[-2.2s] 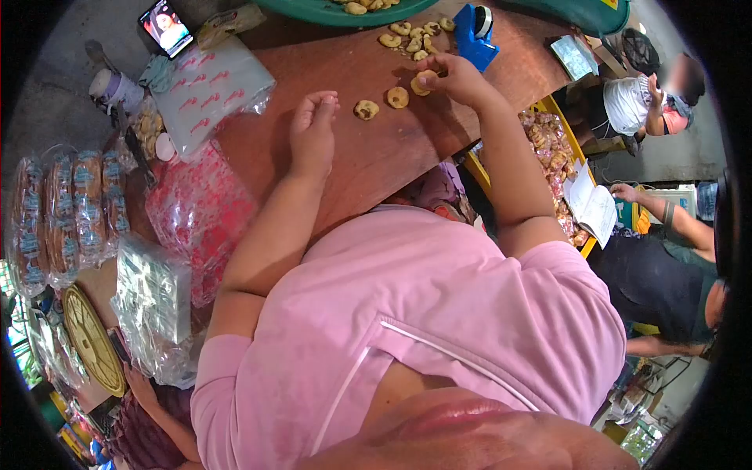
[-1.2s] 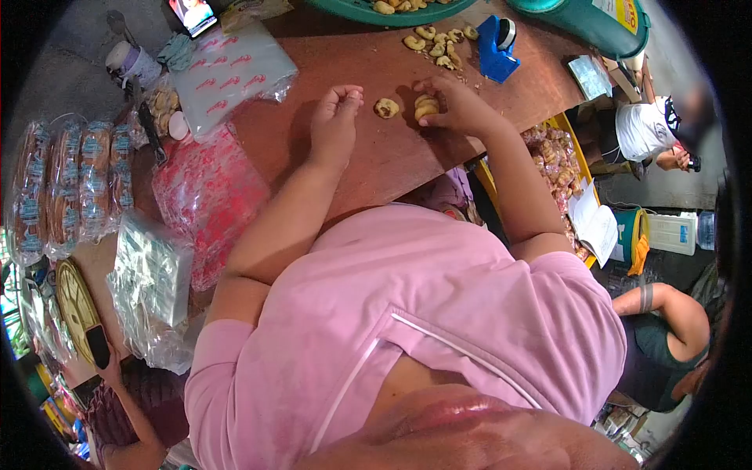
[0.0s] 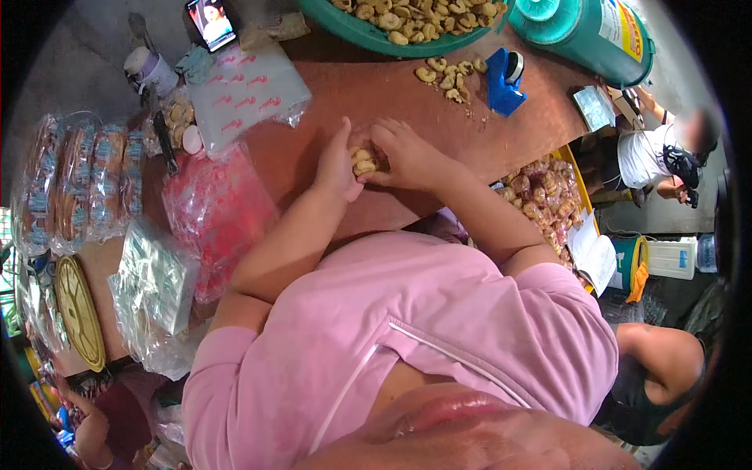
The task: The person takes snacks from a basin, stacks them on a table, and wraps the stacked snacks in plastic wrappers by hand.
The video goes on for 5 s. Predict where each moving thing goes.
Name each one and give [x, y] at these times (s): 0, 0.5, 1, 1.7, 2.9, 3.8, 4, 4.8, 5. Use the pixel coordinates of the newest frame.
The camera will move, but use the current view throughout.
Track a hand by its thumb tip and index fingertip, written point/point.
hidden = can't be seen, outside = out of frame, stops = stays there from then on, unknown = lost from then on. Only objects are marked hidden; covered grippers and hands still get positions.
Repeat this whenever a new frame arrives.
stack of round cookies: [363, 161] [360, 145] [375, 154] [394, 178] [298, 173] [366, 231] [370, 226] [414, 152] [435, 138]
round cookie: hidden [400, 37] [388, 102] hidden hidden hidden hidden hidden hidden
left hand: [342, 117]/[373, 126] [336, 111]/[365, 124] [356, 117]/[382, 127] [382, 136]/[409, 148] [263, 151]/[299, 142] [331, 174]/[378, 168] [333, 169]/[376, 172] [360, 140]/[366, 134] [359, 154]/[361, 130]
right hand: [367, 174]/[362, 143] [398, 55]/[395, 37] [401, 105]/[395, 92] [408, 169]/[401, 149] unknown

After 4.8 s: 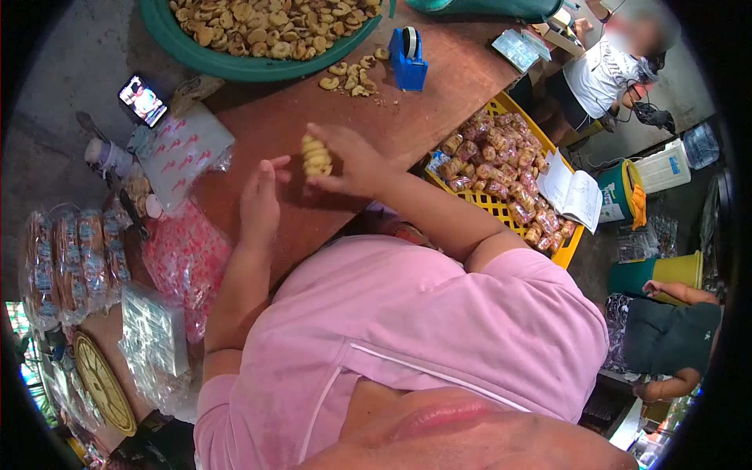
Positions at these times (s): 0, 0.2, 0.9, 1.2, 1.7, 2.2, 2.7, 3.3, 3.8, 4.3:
stack of round cookies: [316, 156] [341, 137] [336, 145] [335, 147] [336, 148] [335, 148] [338, 140] [310, 194] stops
clear plastic wrapper with red print: hidden hidden hidden hidden [196, 252] [202, 260] [303, 201] [285, 195] [296, 190] [299, 192]
left hand: [265, 164]/[277, 156] [267, 176]/[264, 155] [198, 264]/[191, 265] [202, 263]/[196, 267] [202, 261]/[198, 264] [194, 264]/[194, 267] [320, 210]/[311, 191] [297, 224]/[271, 182] [312, 215]/[311, 175] [304, 217]/[307, 175]
right hand: [314, 182]/[311, 127] [332, 156]/[340, 111] [330, 166]/[334, 121] [329, 166]/[332, 124] [330, 166]/[333, 126] [329, 167]/[332, 126] [330, 159]/[336, 122] [315, 214]/[304, 163] [361, 199]/[370, 187] [335, 186]/[340, 197]

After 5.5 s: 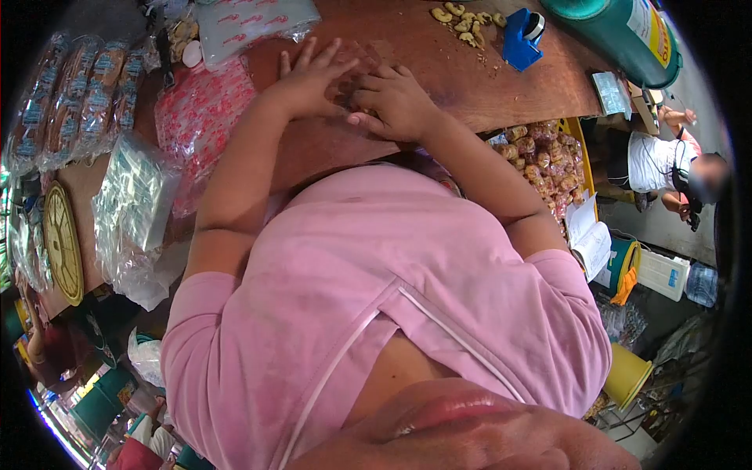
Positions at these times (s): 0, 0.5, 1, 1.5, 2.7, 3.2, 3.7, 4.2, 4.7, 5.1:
clear plastic wrapper with red print: [362, 85] [357, 84] [367, 77] [360, 75] [363, 71] [370, 90] [380, 101] [383, 104] [381, 99] [381, 98]
left hand: [343, 112]/[353, 61] [331, 123]/[325, 117] [351, 83]/[348, 75] [332, 126]/[332, 114] [328, 73]/[323, 69] [359, 106]/[352, 84] [385, 106]/[366, 82] unknown
right hand: [352, 119]/[357, 103] [359, 107]/[358, 97] [358, 111]/[359, 95] [357, 109]/[357, 95] [351, 104]/[351, 85] [370, 112]/[357, 92] [407, 136]/[399, 105] [407, 154]/[397, 134] [405, 116]/[403, 108] [395, 106]/[393, 100]

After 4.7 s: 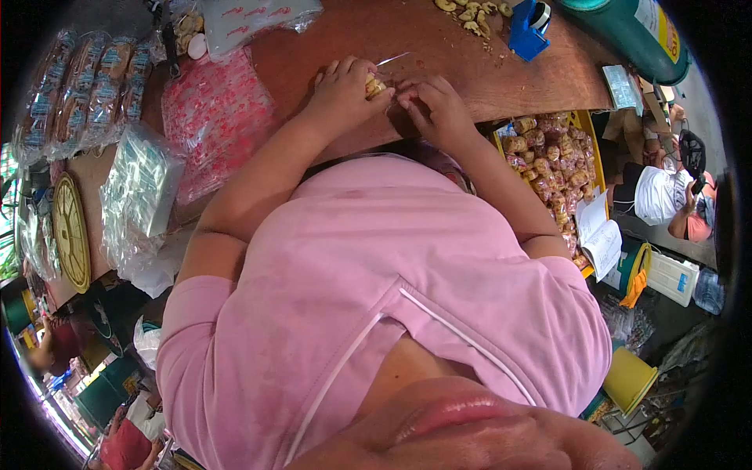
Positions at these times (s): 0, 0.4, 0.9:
right hand: [407, 102]/[405, 94] [398, 93]/[396, 87] [414, 124]/[415, 108]

